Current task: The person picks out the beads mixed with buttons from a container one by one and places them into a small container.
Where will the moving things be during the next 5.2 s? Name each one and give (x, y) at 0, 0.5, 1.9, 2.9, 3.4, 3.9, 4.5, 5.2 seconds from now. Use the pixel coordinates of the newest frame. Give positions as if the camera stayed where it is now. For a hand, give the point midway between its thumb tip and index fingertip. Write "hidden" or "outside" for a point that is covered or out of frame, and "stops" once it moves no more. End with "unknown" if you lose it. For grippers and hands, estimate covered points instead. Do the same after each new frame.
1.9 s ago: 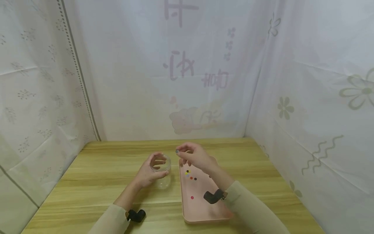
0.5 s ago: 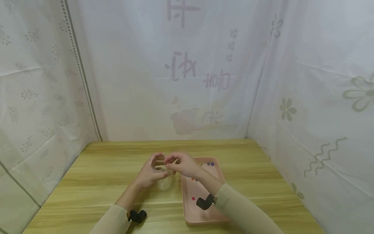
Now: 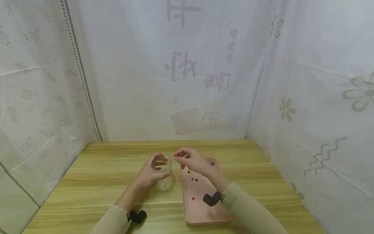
right hand: (181, 158) (195, 154) (193, 164) (190, 171) (189, 173) (189, 172) (189, 170) (192, 166)

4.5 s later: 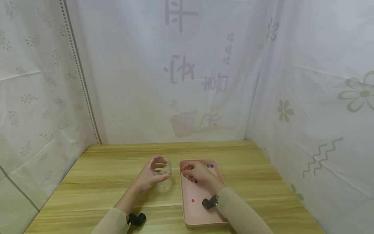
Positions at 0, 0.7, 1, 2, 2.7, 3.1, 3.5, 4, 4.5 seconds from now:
clear pale bead: (183, 171) (186, 166) (187, 163) (188, 162) (185, 159) (180, 156) (175, 157) (170, 160) (167, 163)
right hand: (188, 172) (191, 167) (192, 164) (193, 163) (190, 159) (186, 157) (181, 158) (176, 161) (173, 163)

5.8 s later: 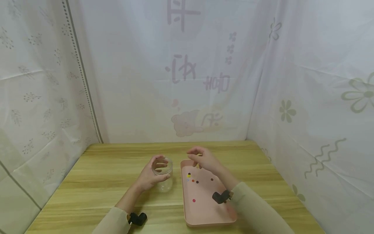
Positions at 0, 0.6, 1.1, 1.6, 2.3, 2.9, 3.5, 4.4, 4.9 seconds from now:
yellow bead: (198, 166) (198, 166) (198, 166) (192, 167) (188, 174) (184, 181) (184, 181) (185, 178) (187, 172)
yellow bead: (200, 166) (200, 166) (200, 166) (194, 167) hidden hidden (183, 174) stops
gray-blue bead: hidden hidden hidden (198, 166) (186, 166) (183, 170) stops
dark blue bead: hidden hidden hidden (201, 166) (189, 167) (183, 168) stops
right hand: (194, 155) (208, 162) (215, 167) (208, 165) (196, 175) (192, 181) (191, 183) (191, 180) (192, 174)

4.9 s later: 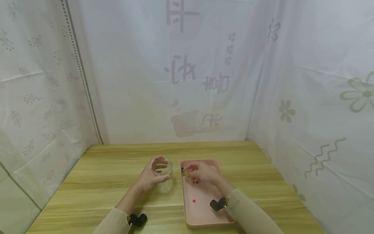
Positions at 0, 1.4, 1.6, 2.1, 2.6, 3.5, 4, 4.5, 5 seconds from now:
yellow bead: (186, 173) (187, 161) (186, 160) (178, 158) (171, 160) hidden hidden hidden hidden
right hand: (192, 175) (193, 162) (191, 162) (183, 160) (177, 162) (172, 168) (180, 160) (190, 156) (193, 158)

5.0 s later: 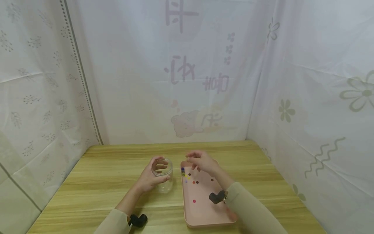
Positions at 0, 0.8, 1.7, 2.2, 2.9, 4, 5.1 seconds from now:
yellow bead: (183, 174) (183, 174) (183, 174) (183, 174) (184, 173) (183, 164) (179, 159)
right hand: (193, 159) (191, 173) (191, 175) (189, 176) (190, 174) (189, 164) (183, 160)

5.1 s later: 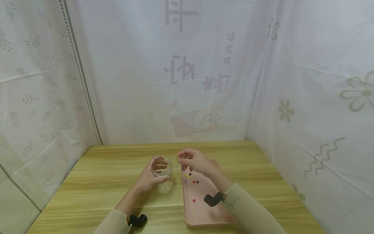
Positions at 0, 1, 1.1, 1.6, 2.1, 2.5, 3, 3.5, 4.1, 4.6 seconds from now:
yellow bead: (178, 159) (167, 165) (167, 165) (165, 162) (163, 163) hidden hidden hidden hidden hidden
right hand: (183, 159) (173, 166) (173, 166) (171, 164) (168, 165) (170, 161) (184, 153) (191, 156) (191, 162) (190, 170)

